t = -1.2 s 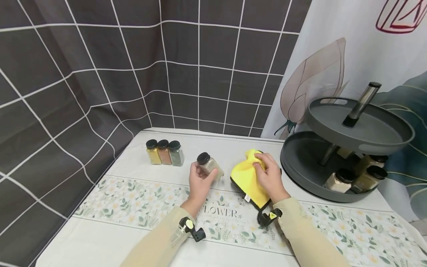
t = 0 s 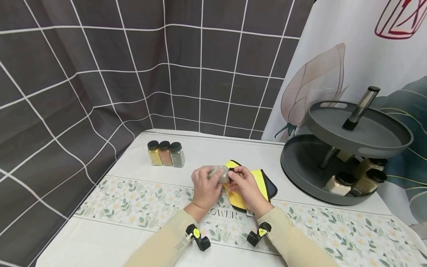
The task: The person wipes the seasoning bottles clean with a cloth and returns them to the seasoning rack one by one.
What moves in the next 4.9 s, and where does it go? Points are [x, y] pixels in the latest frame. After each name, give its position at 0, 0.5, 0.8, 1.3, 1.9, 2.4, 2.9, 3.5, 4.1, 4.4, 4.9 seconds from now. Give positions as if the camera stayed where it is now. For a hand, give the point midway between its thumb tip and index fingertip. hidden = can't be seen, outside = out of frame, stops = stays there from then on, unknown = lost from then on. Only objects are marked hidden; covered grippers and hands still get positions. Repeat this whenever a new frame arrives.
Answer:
pale grey spice bottle: [220, 174] [251, 154] [286, 150] [302, 158] [304, 165] [305, 167] [316, 174] [326, 178] [330, 181] stops
left hand: [225, 175] [219, 173] [219, 173] [219, 174] [220, 174] [221, 175] [221, 175] [221, 175] [221, 175] [215, 172] [153, 155]
right hand: [233, 172] [264, 155] [295, 147] [310, 152] [310, 158] [309, 158] [319, 167] [329, 172] [333, 174] [318, 165] [239, 176]

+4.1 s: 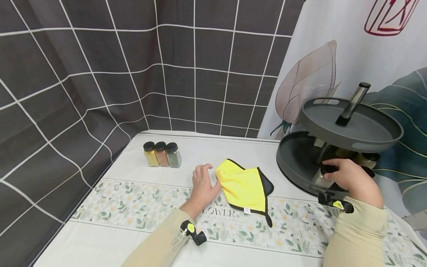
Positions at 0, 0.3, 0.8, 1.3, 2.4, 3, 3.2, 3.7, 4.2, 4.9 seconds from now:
yellow spice bottle: [150, 154] [150, 154] [150, 154] [150, 155] [210, 181] [213, 181] [217, 181] [219, 184] [220, 182] [223, 180]
yellow cleaning cloth: [244, 187] [244, 187] [239, 188] [238, 187] [238, 188] [241, 188] [245, 187] [238, 194] [235, 195] [240, 197]
left hand: [218, 174] [212, 171] [150, 156] [150, 153] [216, 182] [220, 182] [224, 183] stops
right hand: [327, 170] [312, 161] [236, 174] [234, 176] [228, 174] [234, 168] [236, 168] [227, 171] [222, 174] [236, 176]

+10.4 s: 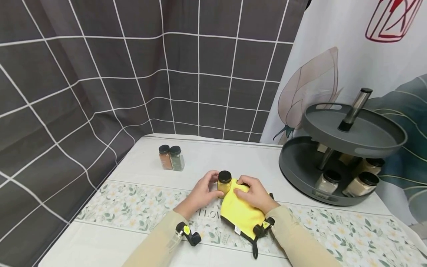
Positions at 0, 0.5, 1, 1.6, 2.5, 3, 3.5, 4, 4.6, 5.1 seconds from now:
yellow spice bottle: [225, 182] [223, 181] [224, 181] [220, 180] [220, 173] [215, 172] [214, 172] [217, 173] [219, 176] [241, 165]
yellow cleaning cloth: [242, 207] [241, 207] [242, 206] [241, 207] [240, 207] [251, 197] [244, 197] stops
left hand: [225, 185] [226, 184] [227, 184] [224, 181] [223, 175] [218, 173] [218, 174] [216, 175] [220, 177] [222, 176]
right hand: [239, 189] [238, 188] [238, 186] [237, 188] [239, 185] [248, 177] [233, 185] [234, 164] [228, 171] [256, 160]

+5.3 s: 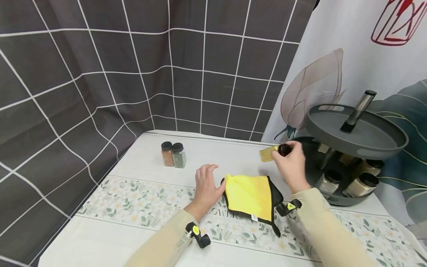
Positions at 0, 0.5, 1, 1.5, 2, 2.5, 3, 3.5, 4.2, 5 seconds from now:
yellow spice bottle: [274, 153] [298, 160] [299, 160] [309, 171] [331, 182] [340, 185] stops
reddish-brown spice bottle: [167, 154] [167, 154] [167, 154] [167, 154] [167, 154] [167, 154] [166, 157] [199, 181] [222, 181] [220, 183]
yellow cleaning cloth: [251, 197] [251, 197] [251, 197] [251, 197] [251, 197] [251, 197] [251, 197] [251, 197] [248, 196] [238, 193]
left hand: [224, 174] [223, 175] [223, 176] [222, 176] [221, 176] [165, 151] [168, 155] [203, 181] [225, 182] [227, 186]
right hand: [284, 150] [303, 157] [306, 158] [313, 166] [334, 177] [336, 177] [317, 181] [259, 178] [240, 177] [231, 174]

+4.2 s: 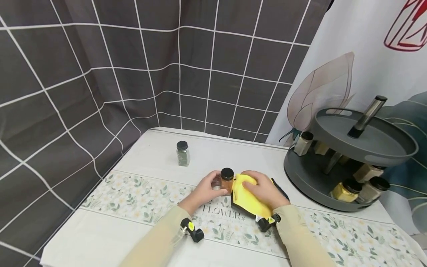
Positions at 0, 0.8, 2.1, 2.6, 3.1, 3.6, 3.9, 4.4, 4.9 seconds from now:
yellow cleaning cloth: [252, 197] [243, 194] [243, 195] [245, 200] [249, 194] [248, 194] [249, 196] [248, 202] [247, 203]
right hand: [244, 178] [236, 174] [243, 180] [243, 186] [254, 182] [250, 180] [250, 175] [242, 189] [241, 189]

